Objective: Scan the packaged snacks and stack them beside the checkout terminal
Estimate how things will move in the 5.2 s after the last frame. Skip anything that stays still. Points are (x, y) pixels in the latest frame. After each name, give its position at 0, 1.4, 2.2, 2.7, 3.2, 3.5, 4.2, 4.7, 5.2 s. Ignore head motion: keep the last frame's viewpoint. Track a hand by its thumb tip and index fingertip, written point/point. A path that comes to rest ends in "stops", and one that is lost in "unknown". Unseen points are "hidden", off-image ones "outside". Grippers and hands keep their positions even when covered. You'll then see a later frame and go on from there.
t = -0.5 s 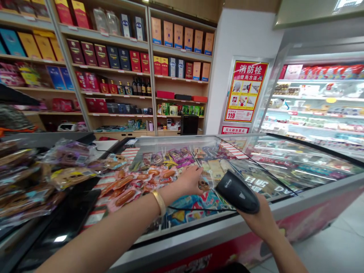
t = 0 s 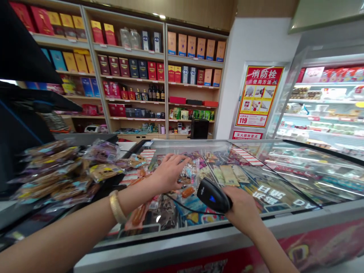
black handheld barcode scanner: (213, 196) (163, 172) (161, 179) (161, 180) (168, 170) (170, 169) (173, 167) (168, 172) (170, 170)
clear packet of brown snack: (187, 174) (133, 163) (133, 163) (133, 163) (133, 163) (133, 163) hidden hidden hidden
pink sausage snack packet: hidden (140, 183) (138, 175) (138, 174) (142, 175) hidden hidden hidden hidden
pink sausage snack packet: hidden hidden hidden hidden (151, 182) (154, 179) (145, 169) (144, 168) (131, 167)
left hand: (183, 184)/(191, 161) (136, 192)/(143, 181) (132, 178)/(137, 174) (130, 175)/(135, 175) (136, 181)/(140, 178) (146, 182)/(153, 177) (143, 173)/(148, 166) (140, 171)/(146, 164) (137, 177)/(140, 177)
right hand: (227, 203)/(220, 198) (166, 175)/(166, 171) (161, 185)/(163, 178) (164, 186)/(164, 178) (172, 176)/(170, 172) (174, 175)/(172, 172) (175, 174)/(175, 170) (169, 179)/(171, 175) (175, 176)/(173, 172)

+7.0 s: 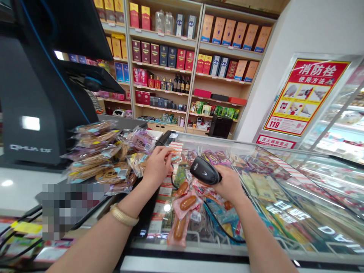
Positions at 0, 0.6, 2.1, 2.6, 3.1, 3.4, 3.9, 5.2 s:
black handheld barcode scanner: (205, 171) (207, 169) (205, 172) (206, 170) (210, 167) (209, 167) (211, 166) (206, 169)
pink sausage snack packet: (183, 188) (183, 188) (176, 160) (157, 145) (158, 161) (158, 161) hidden hidden
pink sausage snack packet: (188, 202) (188, 202) (188, 202) (188, 202) (188, 202) (188, 202) (178, 163) (165, 154)
left hand: (170, 154)/(173, 153) (183, 176)/(183, 174) (180, 158)/(176, 162) (163, 157)/(163, 149) (188, 186)/(183, 184) (187, 216)/(185, 202) (179, 162)/(175, 170) (165, 156)/(168, 150)
right hand: (205, 179)/(206, 172) (209, 176)/(208, 171) (207, 179)/(207, 174) (208, 178)/(208, 174) (212, 175)/(212, 173) (213, 175)/(212, 173) (212, 173)/(214, 171) (208, 177)/(207, 170)

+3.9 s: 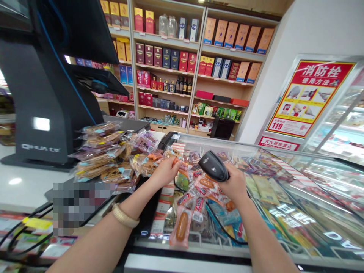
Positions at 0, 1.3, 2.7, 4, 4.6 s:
black handheld barcode scanner: (213, 167) (207, 170) (202, 178) (203, 175) (201, 178)
pink sausage snack packet: (180, 164) (168, 155) hidden hidden hidden
pink sausage snack packet: (186, 199) (186, 199) (170, 173) (159, 160) hidden
pink sausage snack packet: (182, 226) (182, 226) (182, 226) (182, 226) (176, 215)
left hand: (181, 162)/(178, 171) (167, 157)/(171, 151) (166, 178)/(170, 169) (159, 174)/(162, 163) (175, 222)/(184, 212)
right hand: (214, 174)/(216, 173) (210, 178)/(209, 171) (208, 186)/(202, 179) (208, 183)/(205, 177) (206, 186)/(202, 178)

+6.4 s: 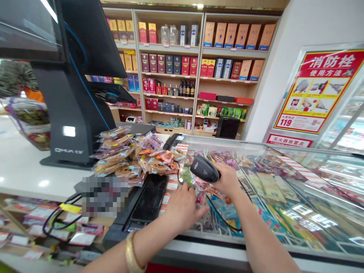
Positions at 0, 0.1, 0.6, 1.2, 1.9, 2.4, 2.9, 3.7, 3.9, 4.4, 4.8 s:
black handheld barcode scanner: (205, 169) (205, 169) (205, 170) (200, 174) (204, 169) (212, 163) (211, 162) (203, 171) (200, 174) (202, 172) (205, 168)
pink sausage snack packet: (200, 199) (200, 199) (198, 202) (168, 162) (151, 140) hidden hidden hidden hidden hidden hidden
pink sausage snack packet: hidden hidden hidden hidden hidden (206, 179) (204, 179) (176, 166) (176, 166) (146, 150) (143, 152)
left hand: (206, 207)/(194, 199) (204, 209)/(195, 200) (196, 210)/(196, 199) (172, 163)/(169, 165) (151, 144)/(151, 140) (187, 174)/(192, 168) (202, 186)/(209, 178) (170, 160)/(167, 172) (168, 160)/(165, 173) (149, 150)/(152, 150) (148, 157)/(150, 148)
right hand: (206, 176)/(207, 171) (206, 176)/(207, 172) (205, 176)/(207, 172) (204, 182)/(201, 174) (204, 176)/(205, 170) (210, 170)/(214, 167) (213, 170)/(213, 165) (207, 178)/(204, 173) (207, 181)/(202, 175) (206, 179)/(204, 175) (207, 175)/(207, 170)

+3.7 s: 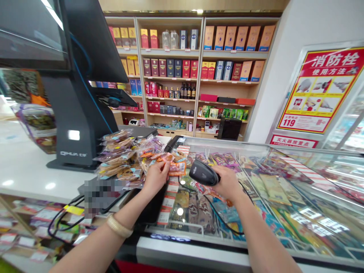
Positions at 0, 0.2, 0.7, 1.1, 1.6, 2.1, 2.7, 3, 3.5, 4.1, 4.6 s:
black handheld barcode scanner: (204, 173) (201, 176) (203, 174) (206, 170) (208, 167) (209, 167) (204, 175) (205, 174) (206, 172) (212, 166) (211, 167)
pink sausage snack packet: (176, 168) (177, 168) (147, 153) (145, 154) (138, 153) (138, 153) (138, 153) (138, 153) hidden hidden hidden
pink sausage snack packet: (200, 187) (200, 187) (200, 187) (200, 187) (202, 184) (186, 169) (180, 167) (164, 159) (136, 151) (138, 154) (138, 154)
pink sausage snack packet: hidden hidden hidden hidden hidden (206, 181) hidden hidden hidden (201, 177) (184, 158)
left hand: (171, 162)/(168, 174) (169, 162)/(166, 175) (150, 153)/(154, 153) (149, 160)/(151, 151) (196, 195)/(207, 184) (190, 169)/(187, 171) (179, 158)/(180, 165) (165, 158)/(164, 157) (144, 152)/(144, 150) (199, 174)/(200, 173) (189, 160)/(188, 157)
right hand: (208, 180)/(205, 174) (208, 182)/(203, 177) (207, 181)/(205, 177) (208, 177)/(208, 171) (210, 175)/(211, 170) (208, 175)/(211, 170) (212, 183)/(204, 176) (212, 181)/(206, 175) (211, 180)/(207, 174) (214, 173)/(214, 167) (211, 175)/(212, 169)

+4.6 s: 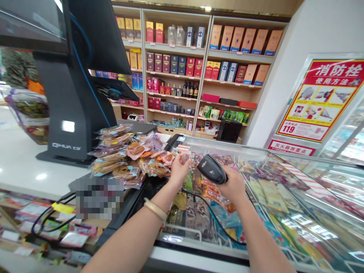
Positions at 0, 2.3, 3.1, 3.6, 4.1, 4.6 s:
black handheld barcode scanner: (212, 169) (212, 167) (193, 185) (195, 185) stops
orange sausage snack packet: (212, 193) (208, 188) (165, 178) (128, 175) (120, 172) (124, 170)
left hand: (189, 160)/(188, 157) (205, 196)/(210, 191) (168, 180)/(168, 175) (129, 180)/(125, 172) (121, 175)/(120, 170) (127, 171)/(124, 168)
right hand: (212, 178)/(213, 172) (214, 176)/(214, 170) (203, 192)/(197, 188) (205, 191)/(200, 186) stops

